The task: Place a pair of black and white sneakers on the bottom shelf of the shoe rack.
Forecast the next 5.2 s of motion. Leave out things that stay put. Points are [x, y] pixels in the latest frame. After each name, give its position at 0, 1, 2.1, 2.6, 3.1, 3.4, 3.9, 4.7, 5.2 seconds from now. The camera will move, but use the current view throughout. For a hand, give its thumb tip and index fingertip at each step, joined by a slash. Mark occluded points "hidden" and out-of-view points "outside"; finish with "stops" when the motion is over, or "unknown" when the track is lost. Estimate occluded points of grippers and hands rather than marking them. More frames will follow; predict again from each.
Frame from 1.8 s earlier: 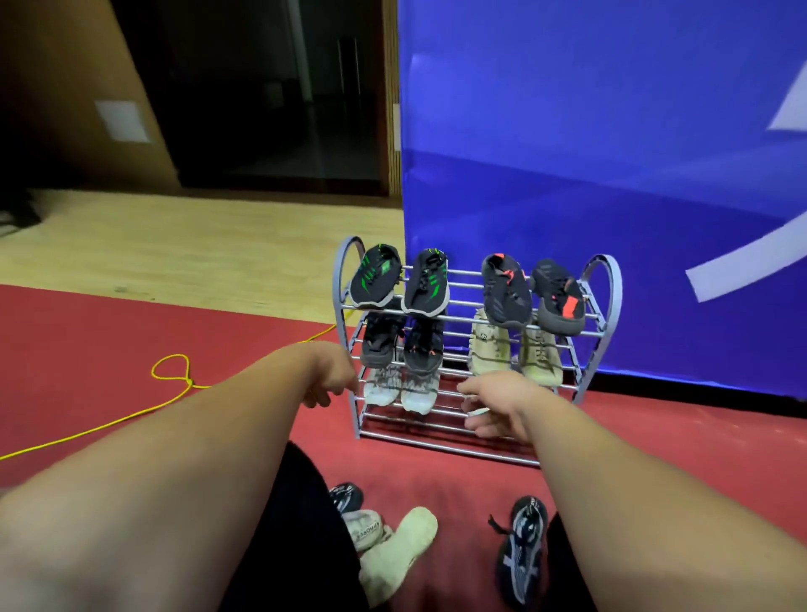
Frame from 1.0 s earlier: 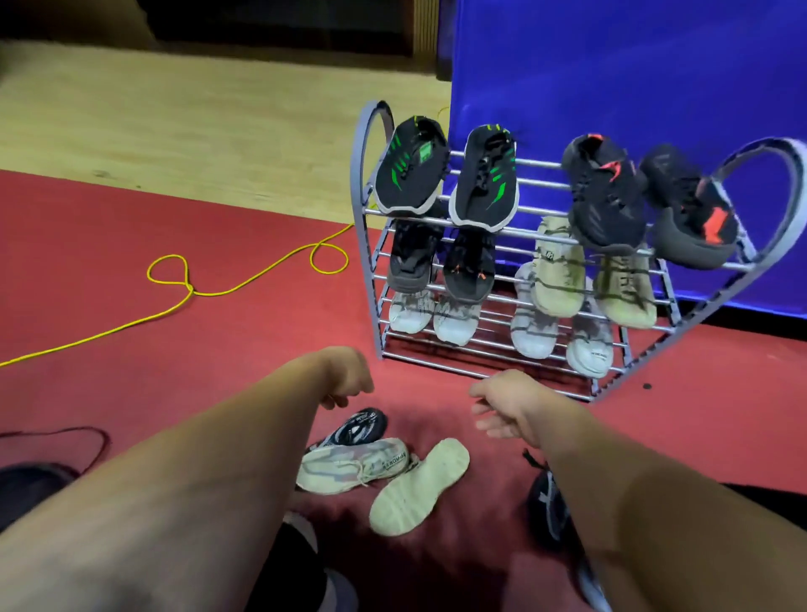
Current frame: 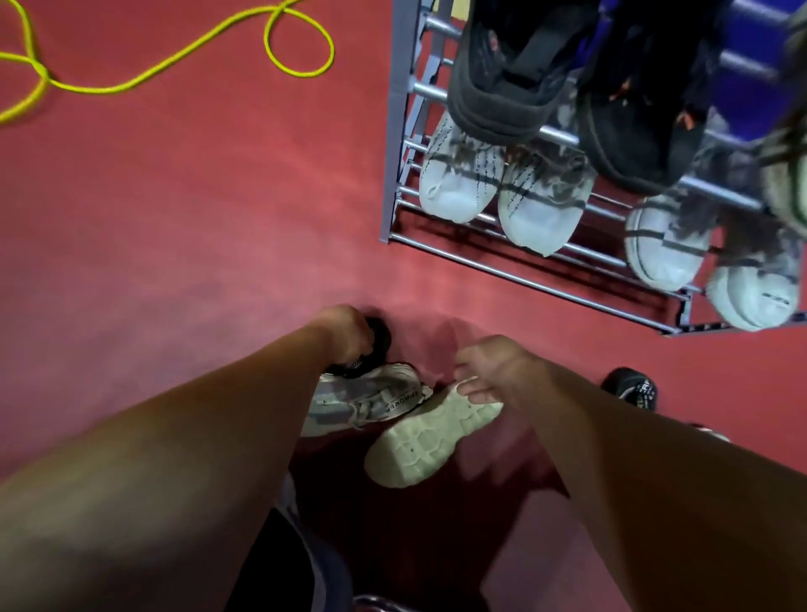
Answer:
black and white sneaker: [358, 353] [719, 600] outside [679, 502] [592, 390] [574, 368] [571, 384] outside outside
black and white sneaker: [629, 391] [629, 391] [629, 391] [629, 391] [615, 439] [606, 435] [643, 424] outside outside
left hand: [368, 350]/[366, 352] outside unknown
right hand: [455, 356]/[454, 367] outside/[799, 470] unknown

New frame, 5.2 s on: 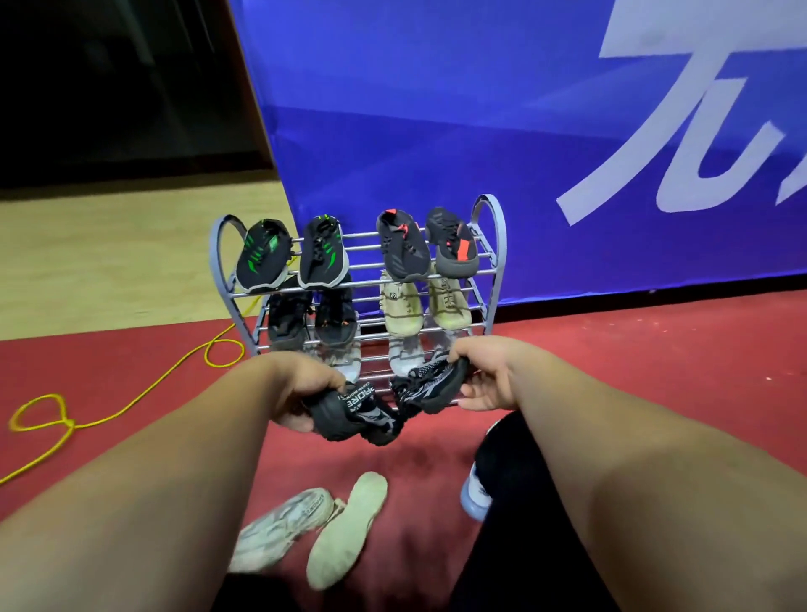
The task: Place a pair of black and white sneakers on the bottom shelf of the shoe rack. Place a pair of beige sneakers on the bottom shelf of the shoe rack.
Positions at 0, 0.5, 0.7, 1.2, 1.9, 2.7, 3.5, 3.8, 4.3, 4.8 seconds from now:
black and white sneaker: [356, 413] [299, 435] [303, 418] [311, 417] [305, 415] [315, 412] stops
black and white sneaker: [429, 384] [381, 413] [376, 414] [374, 413] [355, 412] [351, 411] [346, 405] stops
beige sneaker: [280, 530] [280, 530] [280, 530] [280, 530] [280, 530] [280, 530] [293, 524] [299, 534] [317, 487] [317, 474]
beige sneaker: [347, 530] [347, 530] [347, 530] [347, 530] [347, 530] [347, 530] [345, 526] [337, 516] [362, 433] [380, 480]
left hand: [341, 398]/[335, 405] [289, 431]/[287, 433] [290, 426]/[290, 429] [304, 433]/[307, 432] [302, 420]/[301, 418] [310, 414]/[315, 415] [298, 500]/[293, 504] [289, 506]/[292, 503] [297, 460]/[296, 461] [305, 460]/[304, 463]
right hand: [448, 365]/[452, 371] [391, 399]/[389, 398] [383, 413]/[379, 413] [372, 425]/[370, 421] [351, 419]/[348, 420] [352, 417]/[348, 415] [350, 475]/[362, 480] [342, 473]/[355, 475] [374, 410]/[376, 416] [376, 458]/[381, 484]

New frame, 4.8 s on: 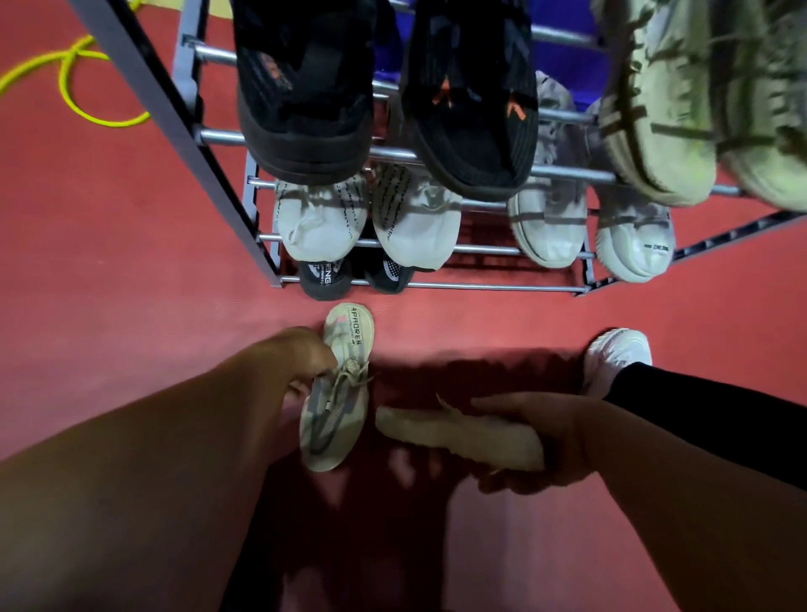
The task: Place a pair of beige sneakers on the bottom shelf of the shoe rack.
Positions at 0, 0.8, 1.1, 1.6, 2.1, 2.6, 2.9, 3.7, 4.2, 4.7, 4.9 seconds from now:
beige sneaker: [337, 386] [339, 383] [340, 373] [348, 369] [362, 376] hidden hidden hidden [649, 485] [565, 341] [544, 323]
beige sneaker: [462, 438] [443, 373] [442, 373] [438, 371] [454, 360] [625, 449] outside hidden outside [658, 339] [620, 327]
left hand: [319, 376]/[319, 380] [336, 433]/[318, 438] [332, 427]/[327, 431] [341, 435]/[341, 435] [324, 413]/[327, 419] unknown
right hand: [473, 418]/[470, 454] [451, 432]/[448, 435] [449, 429]/[440, 425] [425, 424]/[417, 426] [449, 395]/[448, 402] [684, 425]/[629, 445] outside unknown

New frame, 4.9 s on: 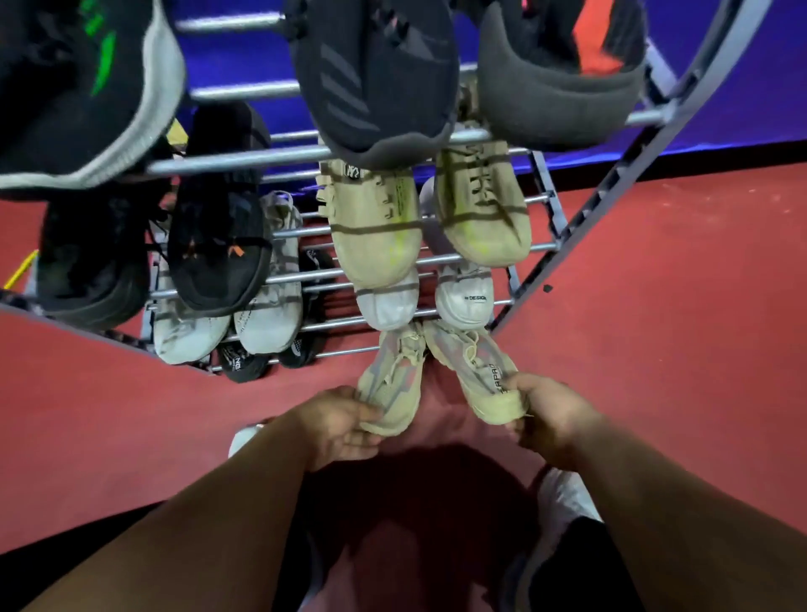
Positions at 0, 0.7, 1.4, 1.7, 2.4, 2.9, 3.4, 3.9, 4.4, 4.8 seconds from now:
beige sneaker: [392, 379] [408, 343] [408, 340] [406, 343] [396, 345] [397, 343] [394, 343] stops
beige sneaker: [474, 370] [467, 357] [471, 356] [470, 358] [466, 357] [445, 338] [443, 340] [440, 333] stops
left hand: [386, 418]/[383, 408] [409, 360]/[407, 352] [402, 355]/[404, 349] [398, 360]/[398, 354] [393, 355]/[382, 347] [394, 354]/[375, 337] [388, 359]/[377, 334] [386, 356]/[380, 333] [384, 355]/[378, 334] [383, 350]/[378, 337]
right hand: [501, 387]/[496, 393] [472, 378]/[472, 369] [476, 375]/[476, 366] [474, 377]/[472, 368] [471, 375]/[468, 366] [454, 334]/[451, 328] [454, 342]/[452, 342] [451, 329]/[448, 325] stops

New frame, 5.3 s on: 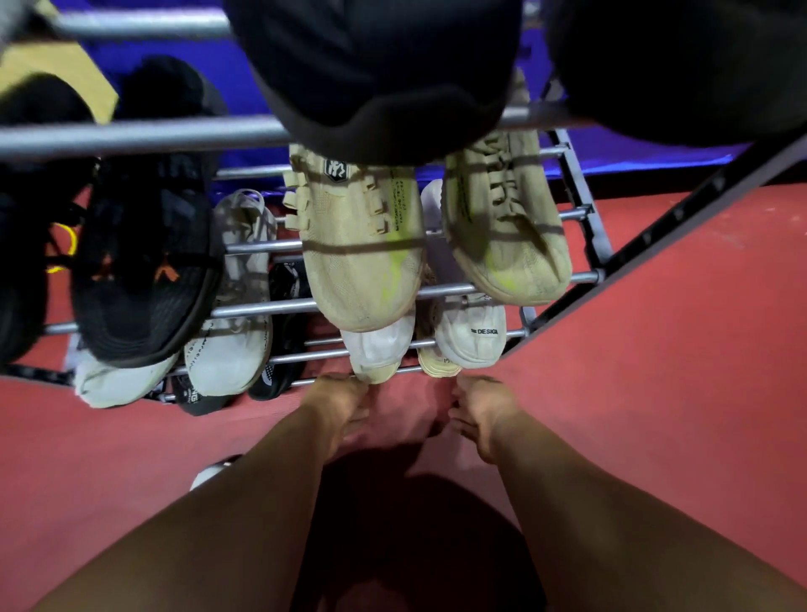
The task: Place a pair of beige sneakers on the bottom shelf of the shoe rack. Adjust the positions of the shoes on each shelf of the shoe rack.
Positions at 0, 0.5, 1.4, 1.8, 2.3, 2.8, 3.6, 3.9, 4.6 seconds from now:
dark gray sneaker with orange tabs: [376, 73] [376, 73] [376, 73] [376, 73] [376, 73] [376, 73] [373, 71] [372, 69] [364, 54]
dark gray sneaker with orange tabs: [675, 63] [675, 63] [675, 63] [675, 63] [675, 63] [675, 63] outside outside outside
left hand: [370, 381]/[372, 382] [307, 434]/[303, 440] unknown
right hand: [457, 377]/[452, 381] [504, 428]/[501, 433] unknown

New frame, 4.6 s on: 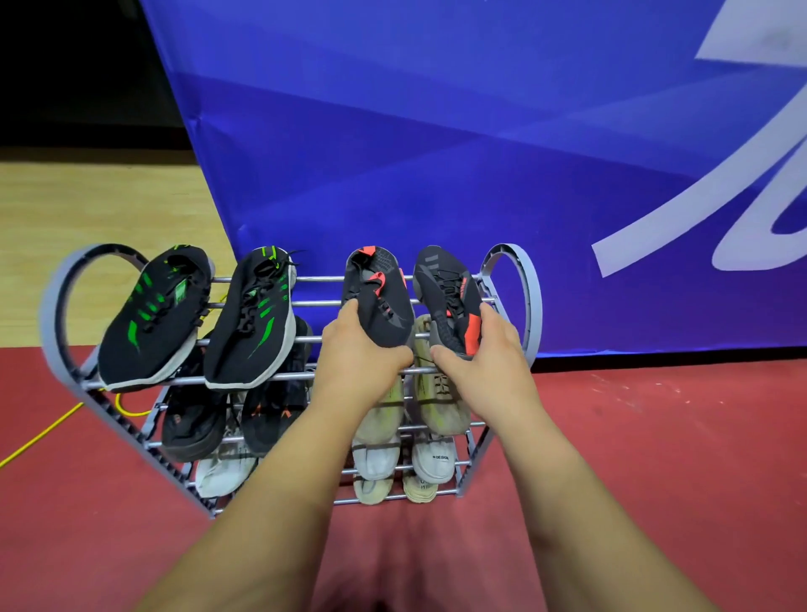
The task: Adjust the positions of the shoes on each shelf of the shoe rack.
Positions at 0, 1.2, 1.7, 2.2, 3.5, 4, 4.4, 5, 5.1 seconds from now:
dark gray sneaker with orange tabs: [378, 297] [351, 308] [381, 295] [362, 304] [379, 304] [367, 311] stops
black sneaker with green stripes: [252, 318] [252, 318] [252, 318] [252, 318] [252, 318] [252, 318] [250, 313] [274, 306] [275, 306]
left hand: [413, 353]/[381, 313] [223, 261]/[274, 260] [368, 291]/[368, 314] [381, 358]/[369, 335] [409, 361]/[367, 332] [310, 335]/[289, 309] [219, 364]/[195, 348] [215, 335]/[225, 344] [196, 329]/[213, 339]
right hand: [431, 348]/[470, 318] [447, 294]/[419, 308] [399, 321]/[400, 315] [381, 328]/[381, 333] [423, 359]/[459, 324] [369, 321]/[357, 307] [252, 368]/[274, 359] [274, 353]/[266, 331] [275, 347]/[267, 322]

